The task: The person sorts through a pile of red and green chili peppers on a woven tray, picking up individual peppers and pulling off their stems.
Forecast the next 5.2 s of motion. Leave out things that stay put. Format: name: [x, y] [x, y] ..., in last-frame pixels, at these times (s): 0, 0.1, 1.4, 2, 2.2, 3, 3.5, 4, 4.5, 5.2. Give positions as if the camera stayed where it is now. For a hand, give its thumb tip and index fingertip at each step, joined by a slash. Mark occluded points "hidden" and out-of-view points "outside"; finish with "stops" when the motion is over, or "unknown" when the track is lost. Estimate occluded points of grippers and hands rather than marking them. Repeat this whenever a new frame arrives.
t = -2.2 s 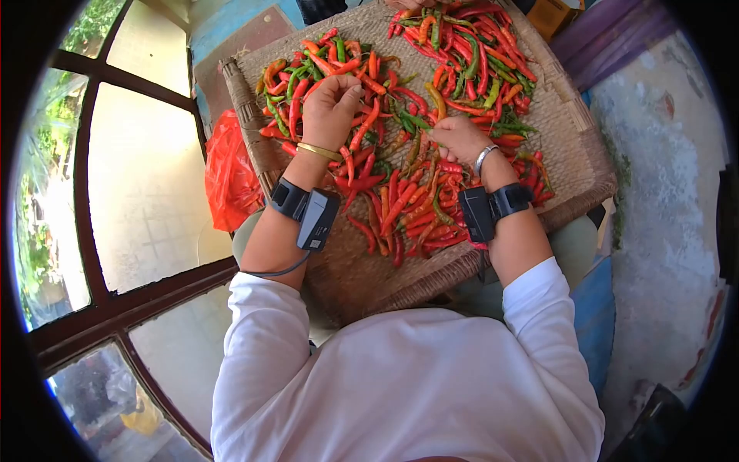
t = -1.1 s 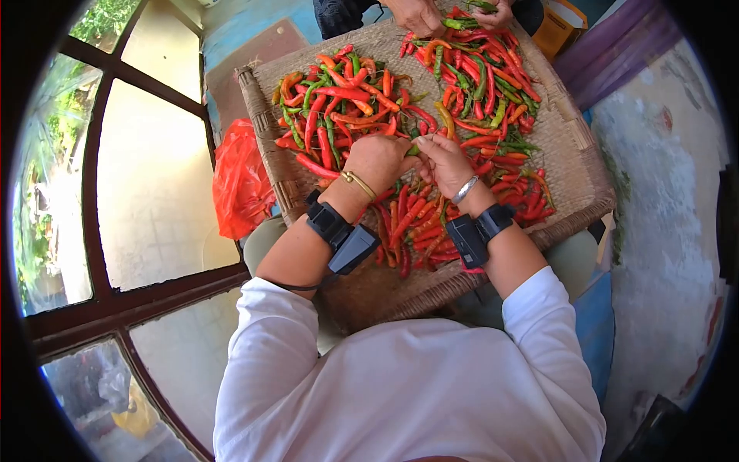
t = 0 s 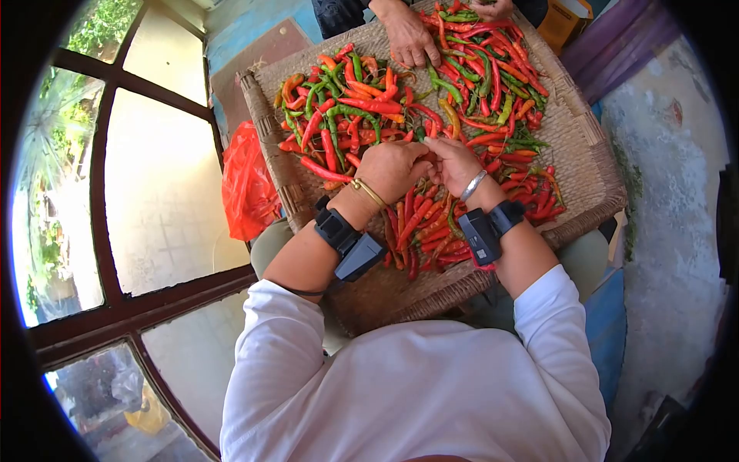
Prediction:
curved green chili pepper: [359, 113] [359, 113] [401, 132] [434, 132] [443, 135] [448, 85] [448, 85] hidden hidden hidden
long red chili pepper: [372, 105] [372, 105] [372, 105] [372, 105] [372, 105] [413, 120] [453, 106] [454, 102] hidden hidden
orange-red chili pepper: hidden hidden hidden hidden hidden [402, 145] [402, 145] [424, 133] [462, 92] hidden
left hand: [423, 162]/[420, 150] [420, 155]/[416, 145] [390, 138]/[388, 129] [419, 146]/[421, 154] [415, 157]/[407, 156] [395, 137]/[386, 130] [388, 165]/[378, 159] [417, 169]/[404, 163] [379, 145]/[374, 138] [411, 157]/[405, 150]
right hand: [431, 136]/[423, 149] [431, 134]/[424, 148] [409, 164]/[414, 167] [422, 135]/[418, 139] [424, 141]/[423, 148] [421, 140]/[416, 144] [468, 107]/[456, 111] [415, 147]/[415, 157] [474, 107]/[460, 109] [424, 138]/[421, 150]

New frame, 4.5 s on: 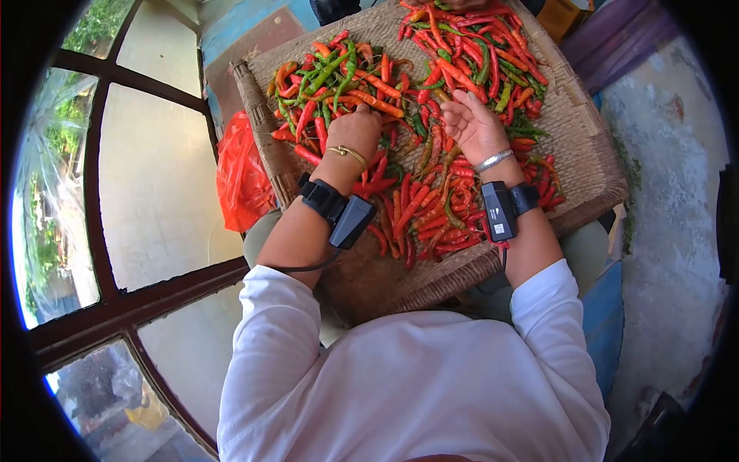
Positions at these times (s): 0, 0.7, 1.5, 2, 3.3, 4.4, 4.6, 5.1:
short orange-red chili pepper: hidden [425, 124] [462, 79] hidden hidden hidden hidden hidden
light green chili pepper: hidden hidden [369, 79] [413, 121] hidden hidden hidden hidden
left hand: [374, 132]/[369, 125] [407, 144]/[401, 136] [358, 101]/[356, 93] [405, 133]/[402, 121] [387, 119]/[381, 110] [407, 168]/[409, 157] [418, 169]/[418, 154] [423, 160]/[416, 150]
right hand: [472, 93]/[457, 96] [420, 125]/[418, 136] [476, 88]/[459, 84] [422, 119]/[414, 128] [430, 138]/[425, 140] [426, 161]/[423, 162] [436, 148]/[431, 149] [435, 139]/[430, 139]

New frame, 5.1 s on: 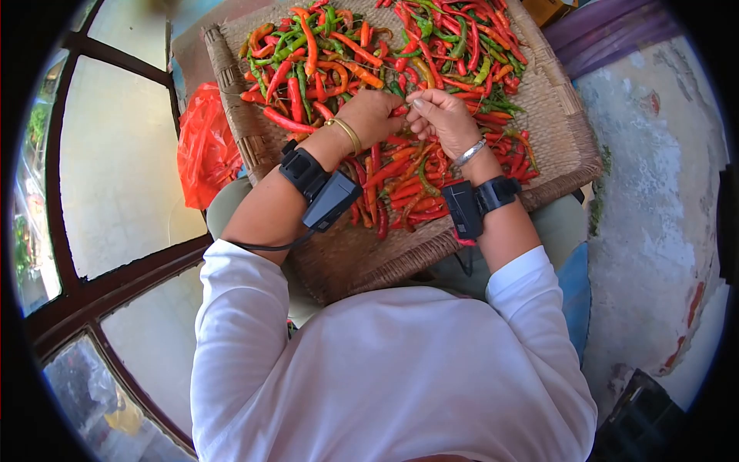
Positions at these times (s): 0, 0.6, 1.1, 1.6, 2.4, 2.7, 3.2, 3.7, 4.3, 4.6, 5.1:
slender red chili pepper: hidden hidden hidden hidden [402, 113] [399, 70] stops
long orange-red chili pepper: hidden hidden hidden hidden hidden hidden hidden hidden hidden [381, 100] [406, 137]
left hand: [401, 123]/[394, 114] [386, 129]/[383, 114] [381, 95]/[379, 82] [387, 153]/[371, 143] [380, 110]/[368, 104] [378, 125]/[368, 117] [330, 119]/[325, 119] [343, 141]/[345, 137] [365, 144]/[359, 133] [367, 116]/[360, 112] [370, 96]/[363, 94]
right hand: [416, 102]/[410, 103] [452, 79]/[452, 66] [410, 119]/[413, 116] [416, 104]/[411, 101] [408, 107]/[409, 117] [423, 91]/[415, 86] [407, 110]/[404, 107] [403, 119]/[399, 115] [399, 123]/[397, 118] [398, 115]/[394, 116] [408, 106]/[408, 116]

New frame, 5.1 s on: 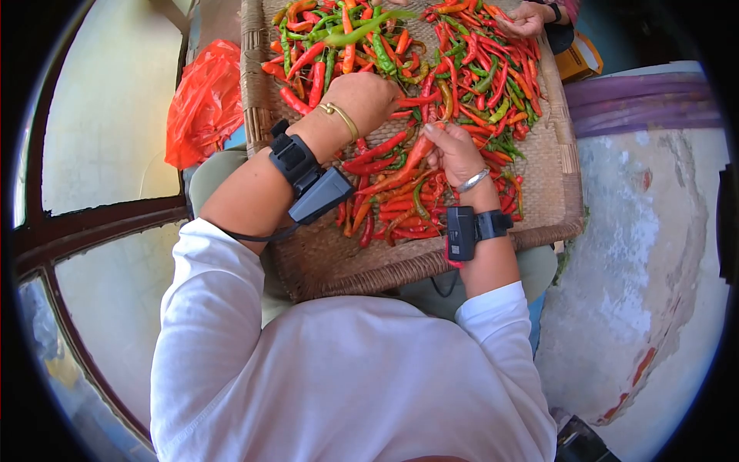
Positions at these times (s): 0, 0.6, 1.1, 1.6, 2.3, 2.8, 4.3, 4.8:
bright red chili pepper: hidden hidden hidden hidden [413, 104] [430, 101] hidden hidden
left hand: [396, 106]/[388, 101] [385, 118]/[384, 114] [390, 129]/[379, 124] [414, 114]/[406, 115] [382, 112]/[380, 102] [424, 116]/[414, 117] [353, 45]/[350, 26] [374, 85]/[379, 62]
right hand: [428, 125]/[423, 135] [415, 131]/[408, 126] [408, 133]/[401, 131] [407, 135]/[402, 140] [412, 131]/[405, 126] [401, 134]/[395, 139] [418, 127]/[411, 123] [414, 129]/[407, 125]

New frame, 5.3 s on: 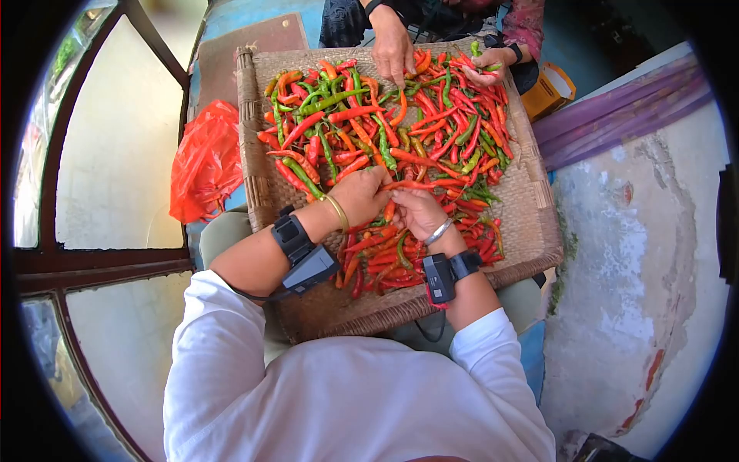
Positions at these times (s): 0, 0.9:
left hand: [389, 193]/[385, 187] [382, 182]/[369, 182]

